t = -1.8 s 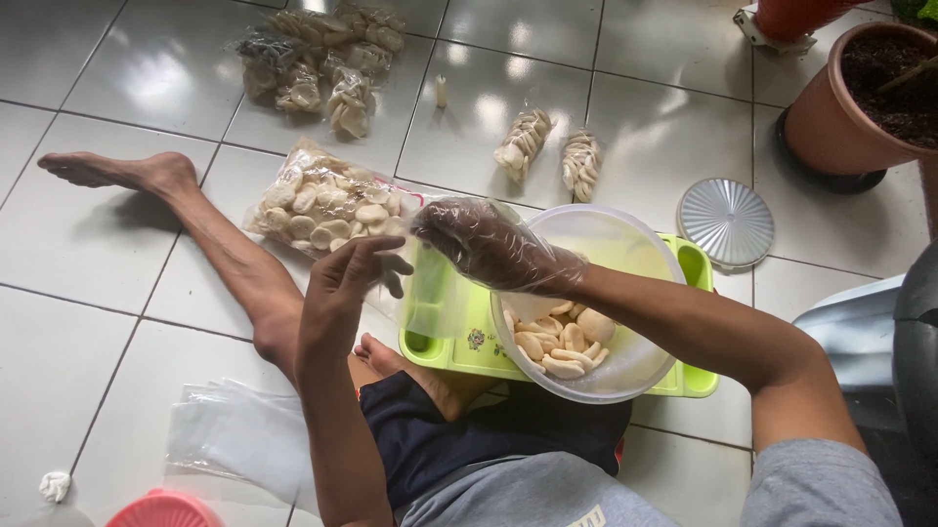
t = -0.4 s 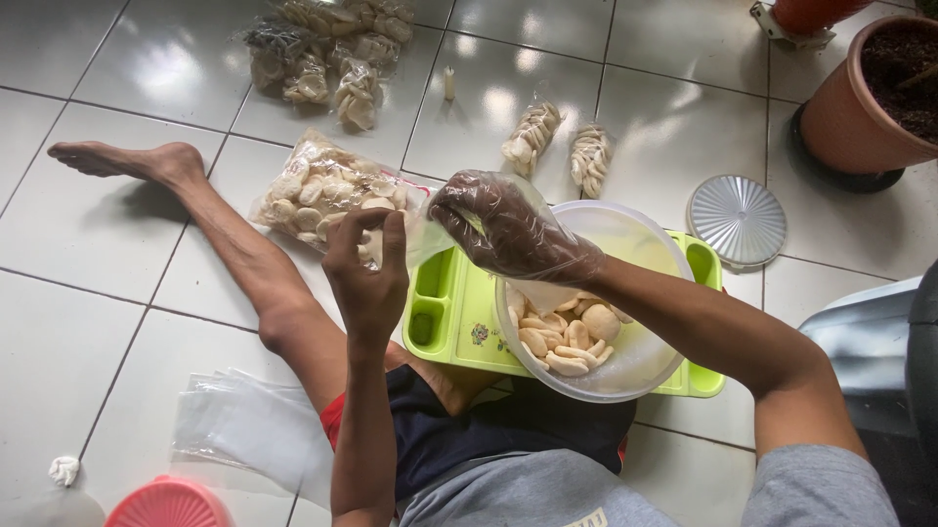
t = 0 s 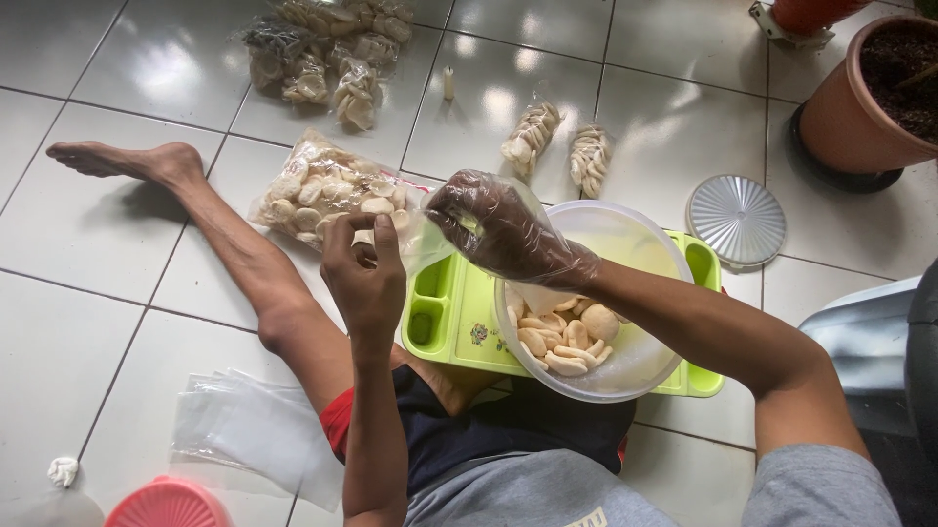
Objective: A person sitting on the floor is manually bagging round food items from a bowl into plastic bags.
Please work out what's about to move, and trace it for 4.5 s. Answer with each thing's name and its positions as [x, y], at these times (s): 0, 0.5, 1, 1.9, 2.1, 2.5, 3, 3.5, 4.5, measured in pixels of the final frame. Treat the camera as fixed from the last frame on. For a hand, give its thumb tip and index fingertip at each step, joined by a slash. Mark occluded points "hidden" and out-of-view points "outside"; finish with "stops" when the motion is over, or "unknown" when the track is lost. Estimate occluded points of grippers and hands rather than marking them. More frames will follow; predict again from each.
small clear plastic bag: [418, 239] [414, 230] [423, 246] [413, 232] [406, 221] [411, 213] [412, 220] [402, 223] [394, 234]
left hand: [379, 214]/[382, 221] [381, 215]/[382, 214] [385, 215]/[380, 214] [383, 239]/[378, 240] [381, 255]/[374, 240] [395, 259]/[384, 241] [403, 246]/[395, 235] [369, 252]/[376, 233] [381, 248]/[365, 243]
right hand: [434, 211]/[435, 212] [438, 222]/[438, 227] [434, 231]/[437, 235] [443, 219]/[444, 220] [451, 210]/[443, 205] [447, 210]/[448, 196] [449, 195]/[441, 182] [438, 209]/[434, 211] [421, 239]/[426, 232]

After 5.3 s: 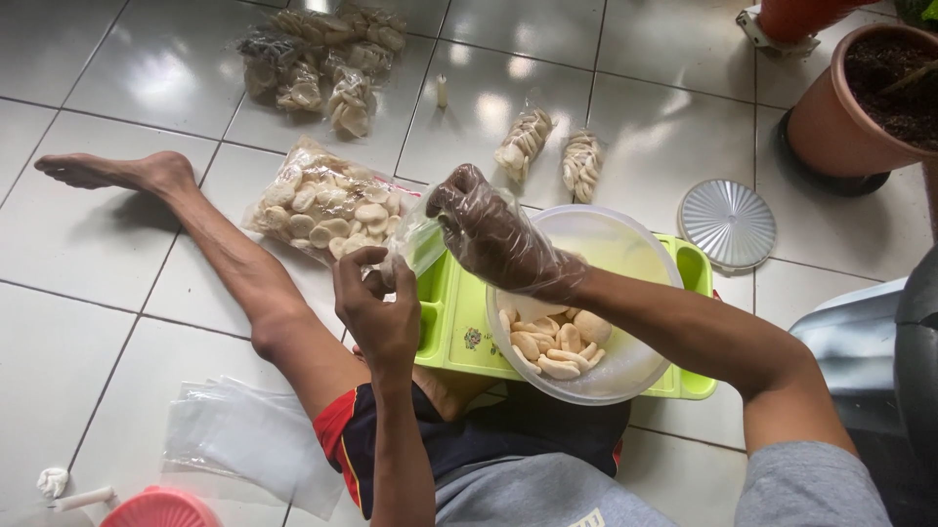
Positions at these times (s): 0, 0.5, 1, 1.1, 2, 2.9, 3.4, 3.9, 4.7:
small clear plastic bag: [415, 242] [424, 237] [427, 247] [421, 247] [416, 266] [427, 256] [422, 268] stops
left hand: [391, 270]/[382, 253] [398, 277]/[399, 263] [403, 260]/[401, 260] [396, 259]/[392, 258] [373, 270]/[400, 239] [411, 296]/[416, 231] [404, 297]/[403, 232] [403, 300]/[403, 237] [408, 302]/[408, 240]
right hand: [448, 220]/[433, 206] [464, 228]/[449, 211] [440, 238]/[437, 216] [427, 251]/[419, 216] [454, 298]/[433, 276] [440, 278]/[438, 259] [426, 273]/[424, 270] [562, 299]/[548, 286] [538, 300]/[522, 292]

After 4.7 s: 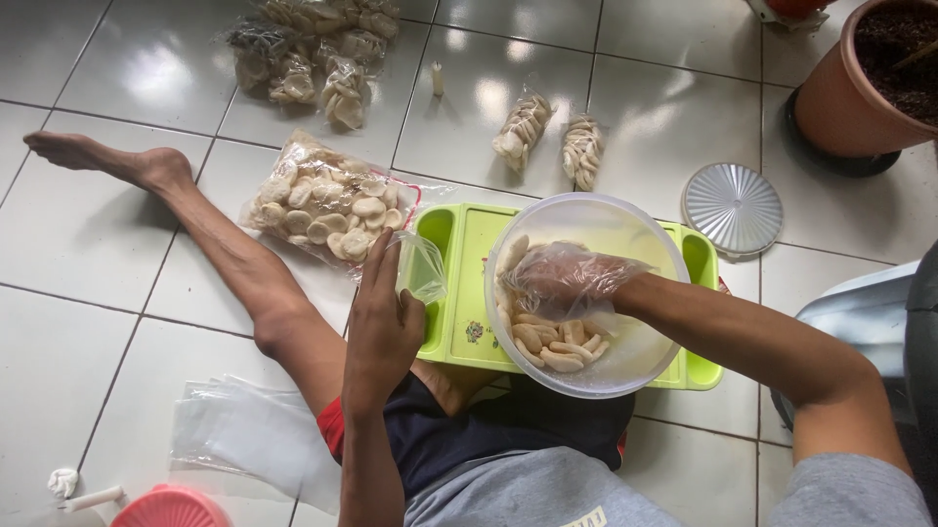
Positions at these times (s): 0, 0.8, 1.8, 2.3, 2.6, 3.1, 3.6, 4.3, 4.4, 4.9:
small clear plastic bag: [419, 268] [424, 273] [423, 275] [425, 275] [427, 281] [426, 284] [416, 285] [406, 251] [410, 244] [409, 274]
round pale cracker: hidden hidden hidden hidden [521, 244] [429, 271] [411, 292] hidden hidden hidden
left hand: [402, 300]/[399, 238] [409, 301]/[407, 236] [409, 304]/[409, 240] [410, 304]/[410, 240] [411, 307]/[411, 246] [413, 318]/[411, 250] [398, 319]/[395, 253] [410, 307]/[424, 286] [410, 303]/[420, 290] [387, 281]/[412, 279]
right hand: [535, 295]/[518, 287] [520, 296]/[515, 259] [506, 262]/[513, 245] [525, 263]/[509, 248] [538, 244]/[540, 259] [449, 297]/[429, 281] [469, 290]/[444, 280] [446, 259]/[437, 250] [447, 256]/[443, 248] [443, 278]/[424, 260]

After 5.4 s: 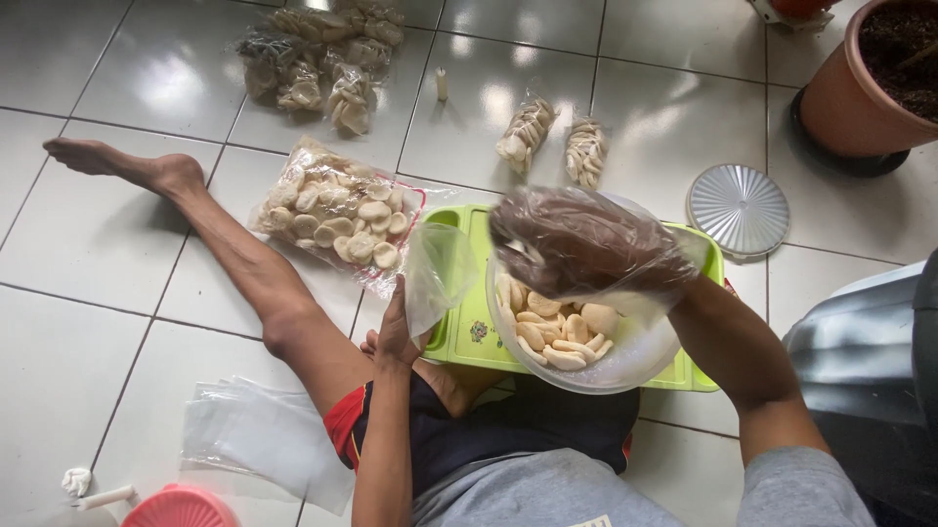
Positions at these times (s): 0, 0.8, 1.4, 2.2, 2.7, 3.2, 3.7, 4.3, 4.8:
small clear plastic bag: [435, 278] [449, 284] [450, 292] [444, 285] [457, 288] [454, 291] [453, 288] [450, 288] [430, 290]
round pale cracker: hidden [523, 245] [442, 284] hidden hidden hidden hidden hidden hidden
round pale cracker: hidden hidden hidden [480, 275] [436, 285] [433, 288] [434, 287] hidden hidden
left hand: [397, 275]/[425, 270] [409, 277]/[438, 276] [414, 282]/[438, 279] [413, 289]/[434, 278] [415, 288]/[440, 284] [414, 285]/[438, 280] [418, 287]/[437, 279] [414, 291]/[436, 283] [406, 285]/[432, 285]
right hand: [507, 249]/[492, 238] [522, 241]/[547, 273] [461, 285]/[475, 250] [468, 285]/[455, 275] [569, 276]/[568, 285] [558, 301]/[563, 310] [505, 255]/[499, 242] [462, 268]/[456, 256] [438, 294]/[435, 261]

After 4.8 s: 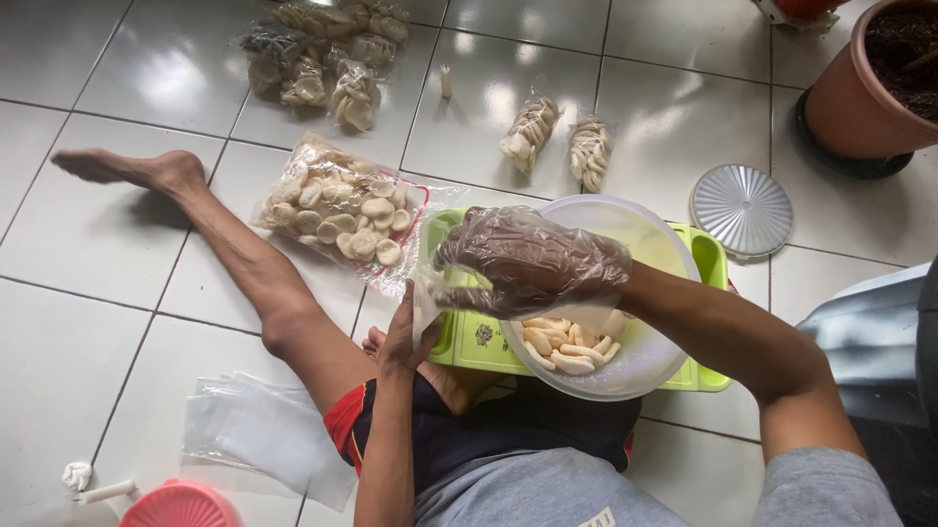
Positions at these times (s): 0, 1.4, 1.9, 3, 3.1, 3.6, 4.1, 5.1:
small clear plastic bag: [432, 290] [434, 294] [440, 293] [440, 280] [438, 281] [436, 279] [438, 273] [446, 271]
left hand: [407, 285]/[433, 285] [431, 307]/[419, 274] [448, 333]/[421, 283] [443, 323]/[408, 274] [443, 324]/[409, 274] [443, 322]/[412, 275] [438, 322]/[409, 278] [406, 281]/[427, 274]
right hand: [441, 294]/[438, 262] [445, 317]/[427, 283] [459, 315]/[450, 277] [526, 304]/[533, 297] [521, 297]/[524, 287] [528, 291]/[538, 289] [527, 282]/[534, 286] [544, 226]/[519, 220]

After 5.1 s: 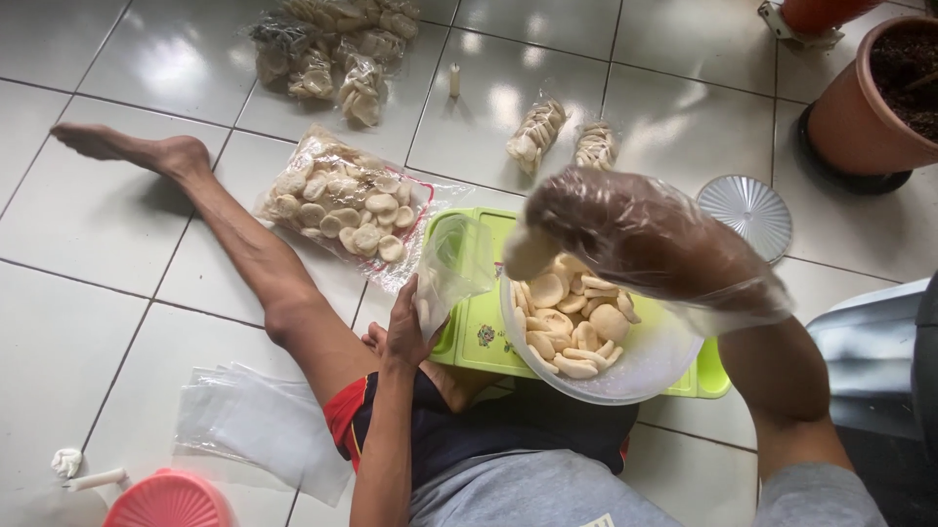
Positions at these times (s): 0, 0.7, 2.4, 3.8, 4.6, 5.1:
small clear plastic bag: [453, 271] [444, 281] [454, 278] [453, 280] [442, 283] [428, 281]
round pale cracker: [528, 253] [438, 284] hidden hidden hidden hidden
right hand: [563, 230]/[537, 222] [477, 289]/[468, 266] [604, 238]/[557, 223] [567, 256]/[563, 269] [447, 297]/[439, 266] [465, 294]/[450, 283]

